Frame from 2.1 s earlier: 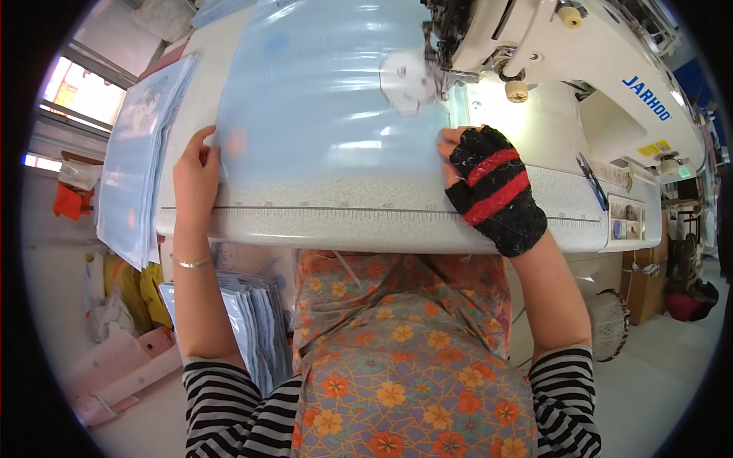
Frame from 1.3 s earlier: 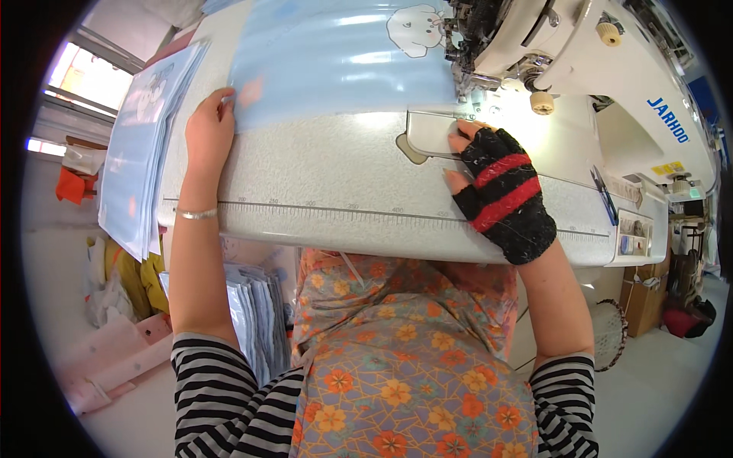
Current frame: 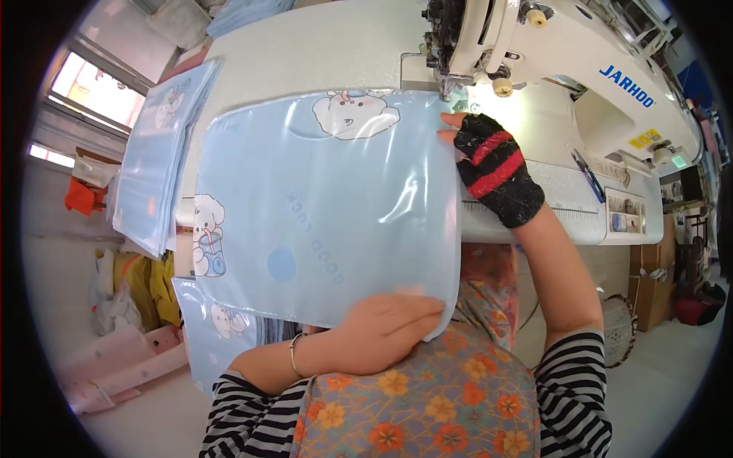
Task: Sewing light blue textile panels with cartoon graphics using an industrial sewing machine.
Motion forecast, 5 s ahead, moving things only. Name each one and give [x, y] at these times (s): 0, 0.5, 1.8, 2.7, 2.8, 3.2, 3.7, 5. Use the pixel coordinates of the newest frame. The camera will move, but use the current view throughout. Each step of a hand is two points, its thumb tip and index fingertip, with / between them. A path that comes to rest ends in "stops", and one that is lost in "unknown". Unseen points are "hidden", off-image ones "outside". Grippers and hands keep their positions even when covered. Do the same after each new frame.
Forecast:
light blue puppy-print panel: [326, 204] [337, 202] [326, 78] [290, 67] [283, 85] [242, 304] [203, 339] [194, 289]
left hand: [416, 333]/[436, 319] [425, 326]/[445, 312] [427, 157]/[434, 144] [311, 124]/[318, 107] [320, 144]/[328, 125] [295, 361]/[295, 336] [258, 352]/[248, 342] [163, 191]/[161, 191]
right hand: [469, 152]/[445, 137] [463, 153]/[449, 132] [468, 160]/[444, 140] [474, 145]/[456, 133] [477, 143]/[461, 132] [497, 121]/[484, 116] [502, 139]/[490, 130] [491, 174]/[483, 163]

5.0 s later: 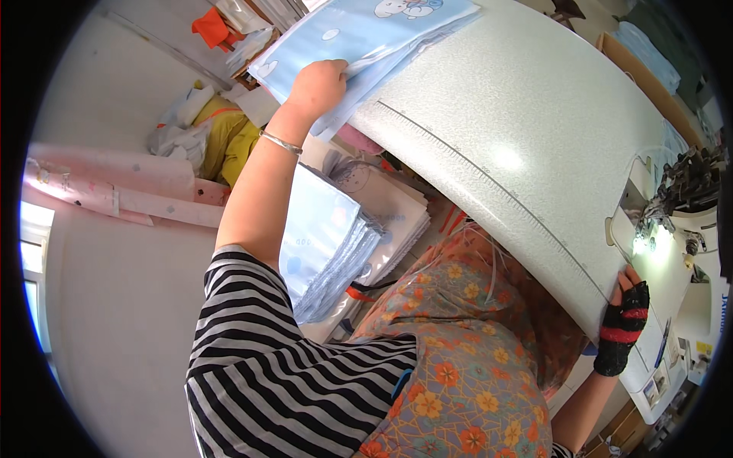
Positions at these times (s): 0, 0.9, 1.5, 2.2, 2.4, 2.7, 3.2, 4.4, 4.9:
light blue puppy-print panel: [355, 34] [465, 133] [507, 210] [526, 211] [529, 210] [519, 208] [522, 210] [527, 236] [538, 226]
left hand: [345, 76]/[341, 74] [523, 209]/[544, 197] [608, 141]/[608, 131] [627, 151]/[624, 140] [624, 144]/[616, 136] [614, 145]/[605, 136] [620, 151]/[617, 143] [619, 249]/[632, 222] [608, 259]/[625, 238]
right hand: [620, 288]/[621, 275] [609, 279]/[611, 260] [574, 288]/[582, 266] [602, 259]/[610, 238] [597, 261]/[609, 241] [591, 256]/[594, 241] [584, 264]/[580, 256] [548, 340]/[564, 322] [527, 322]/[527, 306]

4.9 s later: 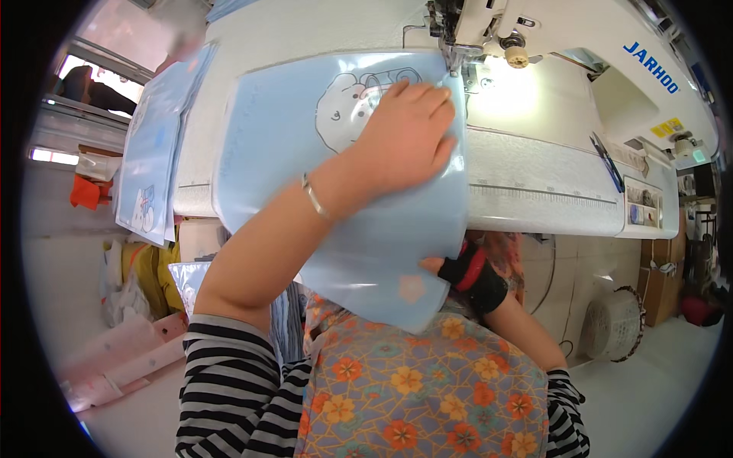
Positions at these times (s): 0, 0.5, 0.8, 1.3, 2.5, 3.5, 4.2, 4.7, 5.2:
light blue puppy-print panel: [346, 177] [338, 148] [345, 115] [339, 113] [318, 71] [329, 142] [327, 72] [321, 72] [314, 128]
left hand: [447, 143]/[449, 108] [442, 158]/[444, 116] [426, 217]/[442, 169] [378, 224]/[405, 185] [277, 169]/[288, 142] [382, 261]/[395, 219] [241, 161]/[261, 130] [261, 172]/[273, 142] [337, 272]/[348, 240]
right hand: [420, 261]/[414, 245] [421, 254]/[416, 234] [429, 242]/[419, 241] [467, 204]/[458, 189] [441, 139]/[444, 96] [458, 222]/[445, 200] [472, 159]/[441, 133] [451, 142]/[446, 104] [438, 159]/[438, 113]

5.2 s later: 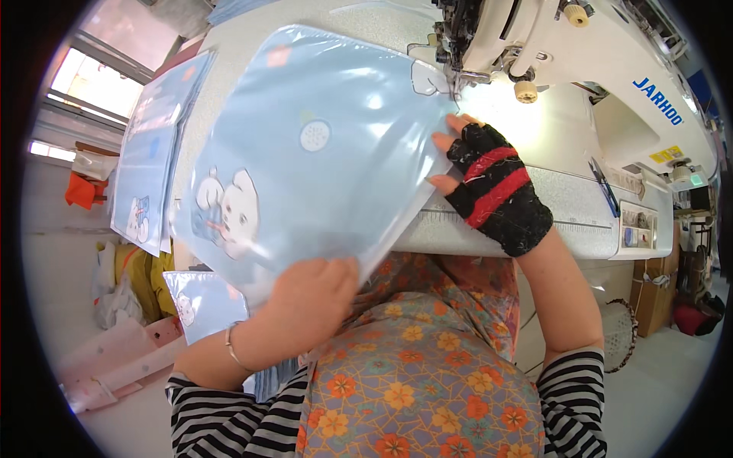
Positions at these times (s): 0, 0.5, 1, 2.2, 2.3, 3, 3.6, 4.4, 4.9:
light blue puppy-print panel: [315, 149] [346, 178] [346, 149] [342, 51] [342, 52] [322, 70] [316, 193] [323, 142] [318, 72]
left hand: [336, 294]/[347, 262] [288, 262]/[281, 233] [225, 231]/[214, 212] [240, 107]/[235, 97] [239, 108]/[234, 99] [245, 193]/[245, 169] [393, 345]/[411, 329] [435, 274]/[447, 248] [426, 164]/[441, 144]
right hand: [438, 182]/[440, 136] [455, 175]/[454, 147] [455, 179]/[455, 149] [446, 178]/[454, 135] [446, 178]/[454, 135] [452, 168]/[456, 137] [476, 132]/[471, 112] [478, 159]/[456, 139] [477, 158]/[454, 136]

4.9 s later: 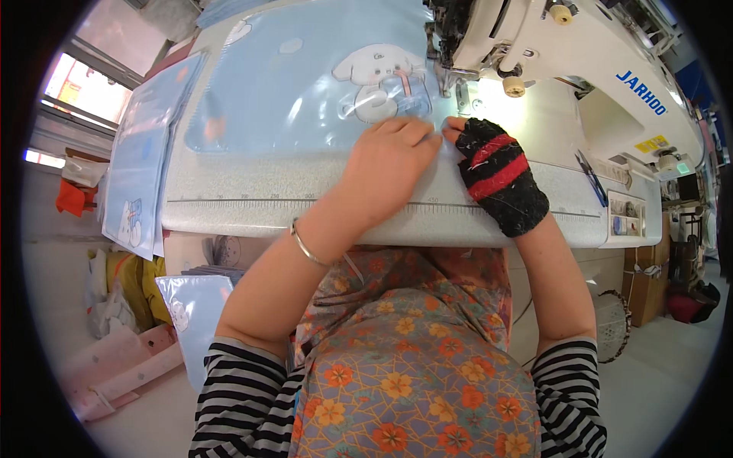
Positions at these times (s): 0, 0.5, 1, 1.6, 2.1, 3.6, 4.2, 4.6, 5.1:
light blue puppy-print panel: [315, 71] [313, 42] [290, 36] [216, 324] [208, 337] [184, 314] stops
light blue puppy-print panel: [142, 149] [142, 149] [142, 149] [142, 149] [142, 149] [176, 182] [311, 210] stops
left hand: [420, 160]/[434, 141] [418, 110]/[429, 93] [300, 97]/[304, 73] [263, 366]/[257, 343] [248, 356]/[232, 341] [234, 186]/[245, 172] [382, 79]/[374, 65] [382, 77]/[374, 63] [386, 69]/[380, 63]
right hand: [469, 155]/[446, 133] [468, 142]/[450, 126] [469, 138]/[457, 129] [494, 123]/[479, 113] [504, 120]/[491, 107] [480, 148]/[466, 133] [411, 228]/[399, 203] stops

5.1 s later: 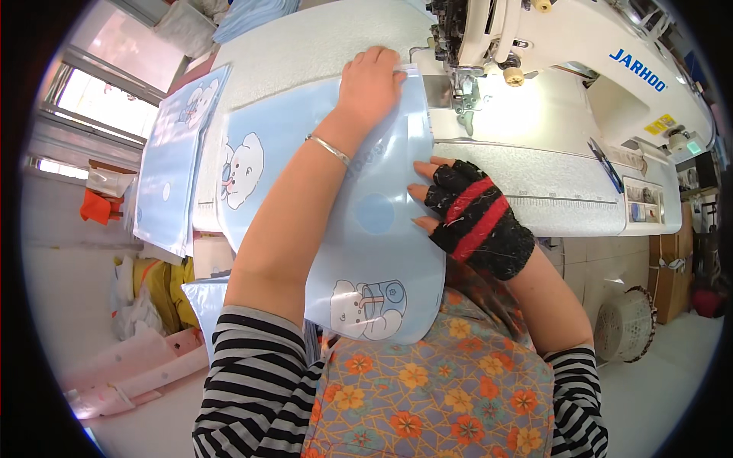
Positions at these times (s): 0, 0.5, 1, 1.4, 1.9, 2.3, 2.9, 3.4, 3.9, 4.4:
light blue puppy-print panel: [341, 204] [357, 215] [366, 207] [362, 214] [362, 226] [369, 224] [362, 187] [365, 156] [360, 154] [357, 118]
left hand: [402, 72]/[395, 66] [446, 139]/[443, 110] [454, 122]/[453, 101] [446, 115]/[446, 93] [289, 128]/[281, 113] [377, 137]/[376, 110] [451, 161]/[450, 139] [412, 253]/[431, 223] [378, 259]/[398, 228] [289, 216]/[305, 184]
right hand: [430, 220]/[420, 191] [463, 232]/[459, 208] [469, 201]/[467, 175] [461, 260]/[467, 224] [438, 261]/[437, 230] [438, 269]/[434, 244] [433, 263]/[427, 243] [449, 239]/[447, 210] [483, 232]/[470, 206] [464, 227]/[454, 188]

